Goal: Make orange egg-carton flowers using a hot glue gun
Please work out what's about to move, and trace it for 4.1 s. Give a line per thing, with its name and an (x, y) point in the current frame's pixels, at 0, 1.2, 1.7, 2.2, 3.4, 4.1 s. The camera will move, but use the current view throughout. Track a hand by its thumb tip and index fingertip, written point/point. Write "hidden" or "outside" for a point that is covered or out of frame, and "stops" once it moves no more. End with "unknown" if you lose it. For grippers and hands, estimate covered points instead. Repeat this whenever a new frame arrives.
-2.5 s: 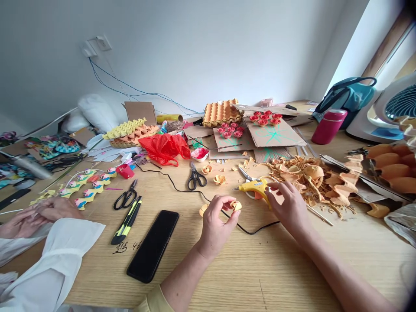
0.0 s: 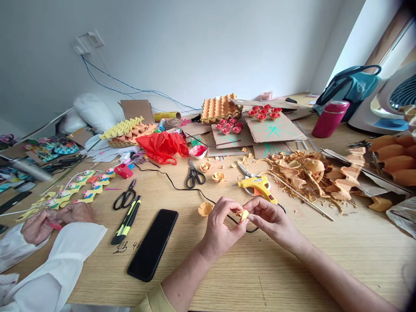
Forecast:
right hand: (248, 215)/(245, 214) (248, 214)/(246, 213) (249, 214)/(247, 209) stops

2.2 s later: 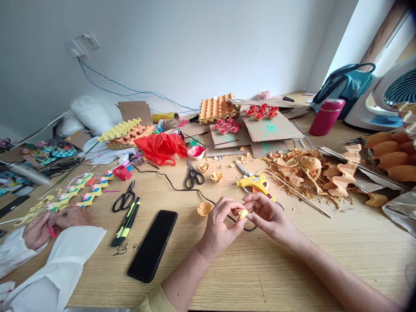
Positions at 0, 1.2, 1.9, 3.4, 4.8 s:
right hand: (248, 214)/(244, 203) (247, 214)/(244, 203) (247, 214)/(244, 206) (246, 215)/(245, 215) (246, 214)/(244, 205)

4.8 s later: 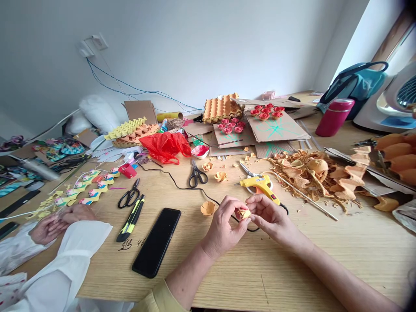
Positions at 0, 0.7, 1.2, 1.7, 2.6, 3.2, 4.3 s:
yellow hot glue gun: (260, 184) (260, 184) (260, 184) (260, 184) (261, 183) (260, 183) (270, 175)
small orange egg-carton flower bud: (244, 213) (235, 207) (234, 205) (234, 207) (234, 206) (238, 204) (227, 196)
left hand: (248, 216)/(248, 214) (236, 209)/(237, 205) (235, 208)/(234, 197) (233, 210)/(240, 198) (233, 209)/(239, 205) (237, 207)/(239, 207) (209, 198)/(209, 192)
right hand: (250, 214)/(247, 205) outside/(245, 306) unknown

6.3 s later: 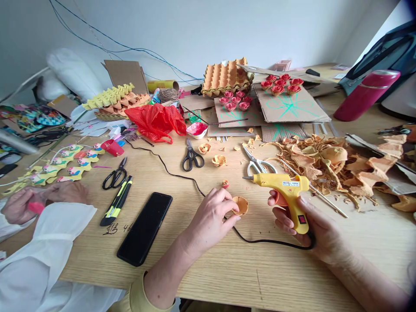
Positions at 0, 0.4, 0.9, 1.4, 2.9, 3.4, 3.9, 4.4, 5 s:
yellow hot glue gun: (286, 187) (288, 187) (291, 187) (287, 202) (286, 212) (288, 211) (285, 214) stops
orange egg-carton petal cup: (239, 205) (241, 204) (241, 196) (230, 185) stops
left hand: (237, 215)/(237, 215) (236, 211)/(237, 217) (231, 201)/(236, 206) (228, 191)/(222, 191) (228, 192)/(223, 193) (230, 193)/(225, 194) (228, 192)/(223, 193) (226, 191)/(223, 192) (223, 190)/(221, 189)
right hand: (295, 196)/(275, 197) (297, 197)/(274, 199) (298, 198)/(276, 202) (298, 213)/(271, 217) (294, 228)/(272, 228) (296, 226)/(273, 224) (292, 228)/(272, 229) (290, 231)/(273, 231) (291, 232)/(273, 228)

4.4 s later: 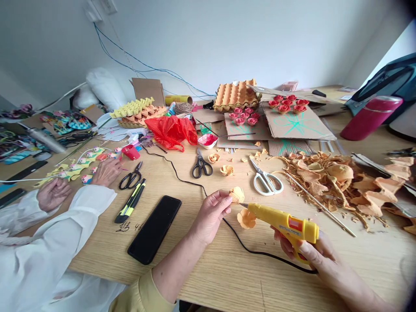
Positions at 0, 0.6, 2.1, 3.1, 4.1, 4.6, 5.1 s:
right hand: (294, 241)/(278, 242) (295, 242)/(278, 239) (299, 241)/(280, 228) (302, 239)/(281, 232) (301, 239)/(279, 230) (299, 241)/(281, 229) (298, 243)/(281, 227)

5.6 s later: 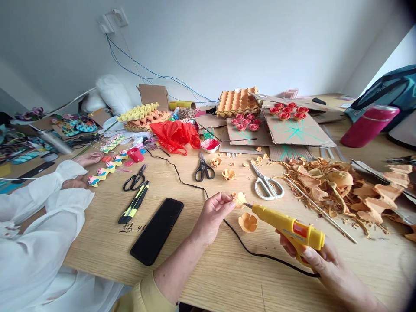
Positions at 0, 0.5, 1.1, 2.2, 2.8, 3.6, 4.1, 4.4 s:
yellow hot glue gun: (292, 229) (291, 231) (288, 221) (266, 184) stops
orange egg-carton petal cup: (239, 199) (239, 200) (231, 193) (229, 190) (249, 207) (264, 207) (259, 214) (256, 216)
left hand: (239, 202)/(232, 205) (239, 202)/(232, 205) (225, 196)/(221, 195) (224, 194)/(222, 194) (243, 216)/(251, 220) (256, 241)/(255, 209) (259, 233)/(257, 206) (256, 235)/(254, 206)
right hand: (298, 246)/(284, 231) (300, 244)/(282, 227) (296, 233)/(279, 241) (268, 189)/(282, 188) (263, 207)/(264, 212) (270, 203)/(280, 220) (266, 211)/(278, 227) (264, 213)/(277, 228)

